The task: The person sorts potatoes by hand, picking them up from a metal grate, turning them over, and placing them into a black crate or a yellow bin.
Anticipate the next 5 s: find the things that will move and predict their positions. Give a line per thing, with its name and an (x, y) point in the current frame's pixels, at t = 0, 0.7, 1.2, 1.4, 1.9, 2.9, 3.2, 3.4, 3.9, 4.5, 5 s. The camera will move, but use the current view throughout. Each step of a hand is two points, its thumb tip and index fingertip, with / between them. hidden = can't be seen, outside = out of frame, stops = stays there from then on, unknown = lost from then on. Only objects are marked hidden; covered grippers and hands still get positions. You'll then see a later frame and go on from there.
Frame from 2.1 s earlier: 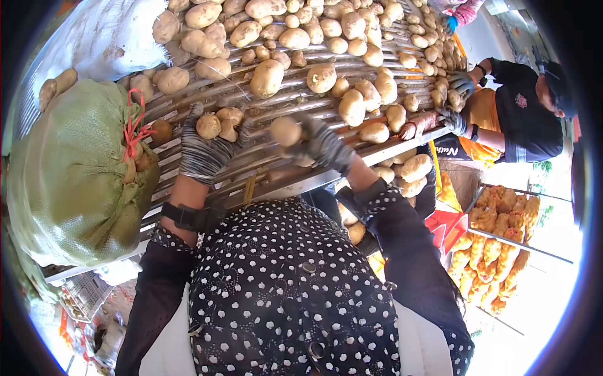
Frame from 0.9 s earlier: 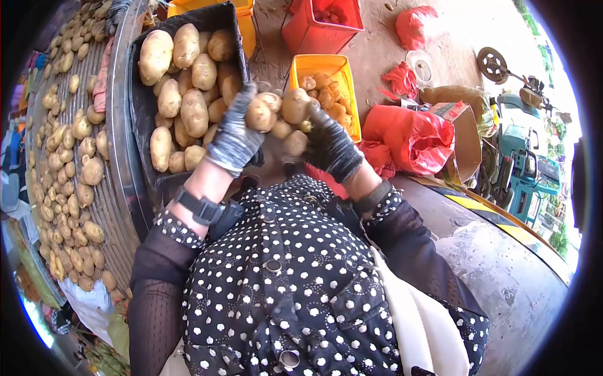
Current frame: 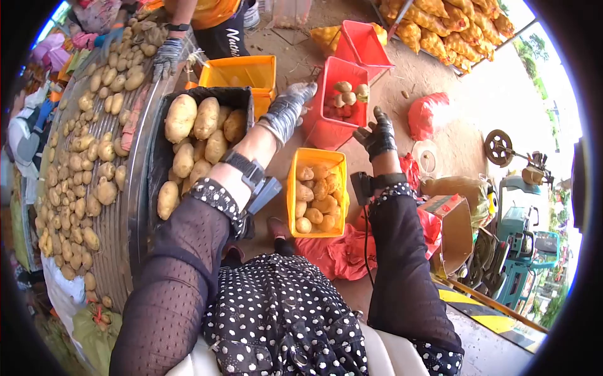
large round potato: (104, 174) (104, 174) (103, 175) (104, 176) (95, 196) (98, 223) (99, 227) (96, 229) (101, 242) (99, 246) (101, 222)
left hand: (314, 89)/(311, 89) (107, 274)/(109, 271) (104, 292)/(101, 288) (95, 284)/(93, 279) (88, 252)/(86, 248) (91, 234)/(81, 225) (95, 241)/(85, 230) (92, 237)/(83, 229) (85, 244)/(92, 238) (77, 250)/(83, 242) (73, 249)/(80, 243)
right hand: (374, 110)/(374, 116) (126, 170)/(130, 166) (102, 204)/(96, 197) (102, 207)/(93, 198) (69, 183)/(72, 199) (74, 212)/(78, 220) (76, 226)/(80, 227) (79, 237)/(75, 227) (79, 239)/(84, 233) (86, 246)/(87, 236) (78, 205)/(83, 224)

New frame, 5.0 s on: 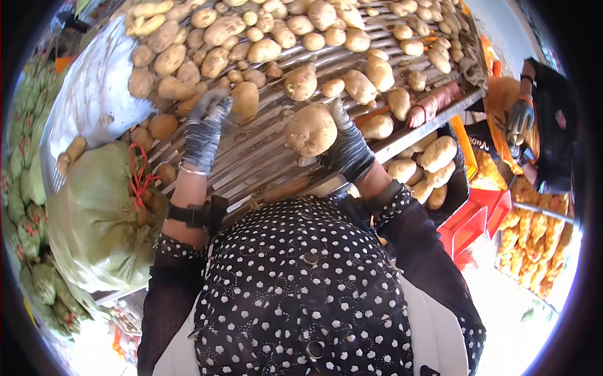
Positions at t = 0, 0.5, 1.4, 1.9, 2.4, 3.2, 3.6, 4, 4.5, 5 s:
large round potato: (311, 130) (413, 226) hidden hidden hidden hidden hidden hidden hidden hidden
smooth oval potato: (243, 102) (254, 95) (305, 137) (311, 155) (322, 145) (322, 158) (350, 158) (373, 160) (382, 189) (383, 190)
round tan potato: (163, 126) (163, 126) (163, 126) (163, 126) (167, 122) (268, 110) (339, 110) (369, 117) (372, 134) (382, 135)
blemished brown potato: (301, 83) (301, 83) (301, 83) (301, 83) (301, 83) (301, 83) (301, 83) (310, 87) (335, 132) (344, 128)
left hand: (228, 102)/(239, 100) (256, 105)/(246, 78) (261, 107)/(313, 110) (205, 161)/(228, 153) (175, 131)/(152, 117) (247, 95)/(265, 92) (299, 81)/(293, 64) (321, 101)/(312, 70) (332, 153)/(352, 110) (344, 128)/(327, 115)
right hand: (341, 98)/(301, 109) (435, 218)/(418, 199) (451, 208)/(448, 190) (335, 128)/(312, 121) (333, 111)/(318, 116) (316, 125)/(300, 105) (362, 122)/(337, 97) (398, 120)/(366, 112) (412, 146)/(376, 130) (415, 150)/(386, 127)

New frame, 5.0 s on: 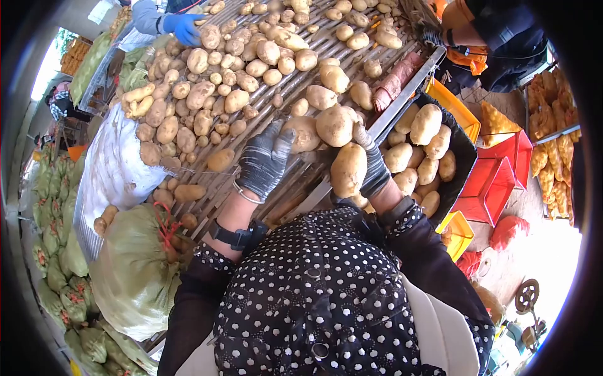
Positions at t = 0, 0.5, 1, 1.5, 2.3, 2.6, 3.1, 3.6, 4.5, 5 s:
smooth oval potato: (349, 170) (322, 156) (318, 143) (347, 150) hidden hidden hidden hidden hidden hidden
round tan potato: (335, 126) (307, 112) (297, 102) (339, 103) hidden hidden hidden hidden hidden hidden
blemished brown potato: (301, 134) (285, 127) (273, 119) (304, 113) hidden hidden hidden hidden hidden hidden
large yellow potato: (334, 77) (334, 77) (334, 77) (334, 77) (334, 77) (334, 77) (325, 72) (241, 128) (246, 144) (246, 149)
left hand: (293, 133)/(283, 130) (266, 119)/(268, 121) (267, 122)/(263, 107) (237, 131)/(227, 114) (269, 164)/(270, 158) (248, 191)/(246, 180) (218, 193)/(219, 185) (217, 113)/(240, 109) (219, 135)/(228, 132) (222, 141)/(227, 139)
right hand: (360, 123)/(331, 117) (334, 106)/(301, 105) (323, 90)/(292, 94) (361, 102)/(330, 99) (466, 244)/(476, 244) (436, 130)/(438, 119) (316, 83)/(325, 64) (252, 135)/(250, 89) (254, 115)/(257, 107) (329, 95)/(324, 83)

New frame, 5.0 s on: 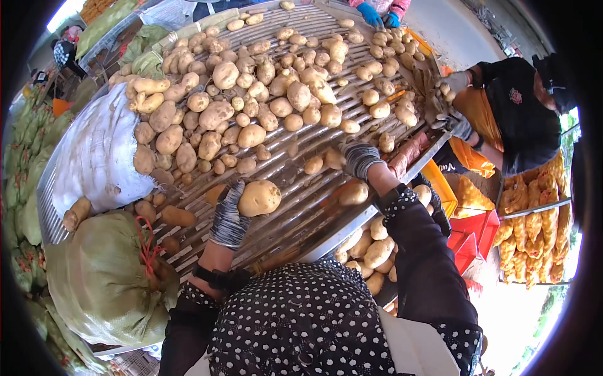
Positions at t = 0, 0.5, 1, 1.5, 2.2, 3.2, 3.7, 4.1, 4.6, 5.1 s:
large yellow potato: (259, 198) (259, 205) (271, 208) (273, 227) (265, 232) (294, 230) (335, 223) (382, 246) (411, 303) hidden
large long lumpy potato: (320, 89) (314, 75) (328, 98) (294, 169) (278, 189) (332, 214) (416, 296) hidden hidden hidden
left hand: (236, 182)/(241, 181) (241, 187)/(247, 188) (256, 181)/(270, 177) (247, 180)/(284, 178) (246, 196)/(255, 183) (293, 191)/(304, 188) (336, 196)/(346, 204) (397, 224)/(396, 225) (370, 226)/(372, 222) (196, 230)/(195, 226)
right hand: (347, 162)/(344, 148) (308, 84)/(320, 70) (347, 85)/(326, 78) (328, 203)/(310, 135) (321, 172)/(308, 165) (354, 220)/(323, 205) (426, 301)/(423, 288) (419, 308)/(422, 305) (424, 306)/(418, 299) (428, 268)/(427, 264)

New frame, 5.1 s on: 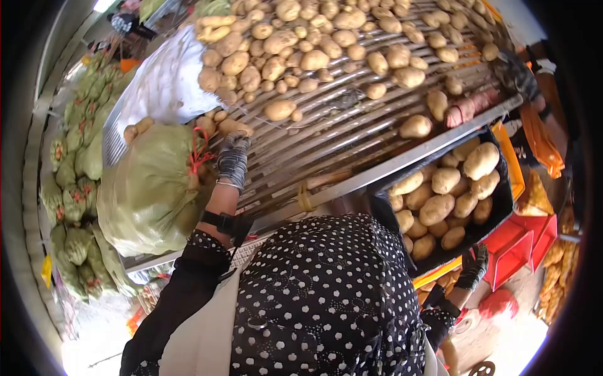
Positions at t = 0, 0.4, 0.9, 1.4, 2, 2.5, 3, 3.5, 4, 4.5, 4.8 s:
elongated knobby potato: (236, 128) (233, 129) (284, 110) (329, 101) stops
oblong dirt-patched potato: hidden hidden hidden (272, 38) (320, 50) (309, 51) (288, 113) stops
muddy lumpy potato: hidden hidden hidden hidden (304, 13) (304, 13) (293, 16) (305, 32) (305, 32) (270, 31) (270, 34)
left hand: (248, 138)/(247, 135) (236, 154)/(224, 142) (278, 108)/(267, 97) (299, 112)/(290, 98) (300, 111)/(292, 97) (299, 81)/(286, 71) (283, 98)/(288, 103) (282, 97)/(288, 99) stops
right hand: (483, 248)/(483, 243) (358, 125)/(354, 110) (311, 101)/(303, 93) (278, 41)/(282, 25) (320, 53)/(322, 39) (320, 43)/(317, 49) (293, 28)/(299, 17) (370, 79)/(361, 55) (331, 63)/(338, 45) (291, 42)/(297, 29) (289, 48)/(298, 36)

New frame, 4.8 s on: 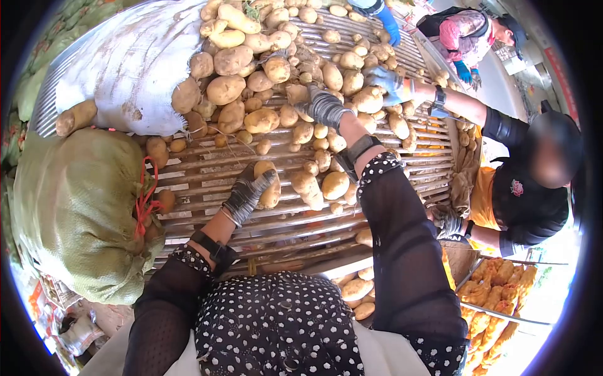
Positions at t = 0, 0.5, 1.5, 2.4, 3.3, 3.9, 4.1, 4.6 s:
oblong dirt-patched potato: (268, 184) (268, 185) (262, 179) (247, 190) stops
muddy lumpy potato: (299, 95) (309, 106) (414, 312) hidden hidden hidden hidden hidden
left hand: (271, 170)/(270, 165) (273, 174)/(270, 168) (270, 162)/(271, 166) (239, 173)/(245, 170) (239, 177)/(243, 170) (245, 176)/(251, 174) stops
right hand: (298, 107)/(311, 94) (308, 120)/(312, 90) (405, 304)/(412, 292) (363, 180)/(362, 169) (391, 190)/(379, 183) (334, 210)/(338, 207) (333, 213)/(338, 209) (334, 155)/(335, 147)

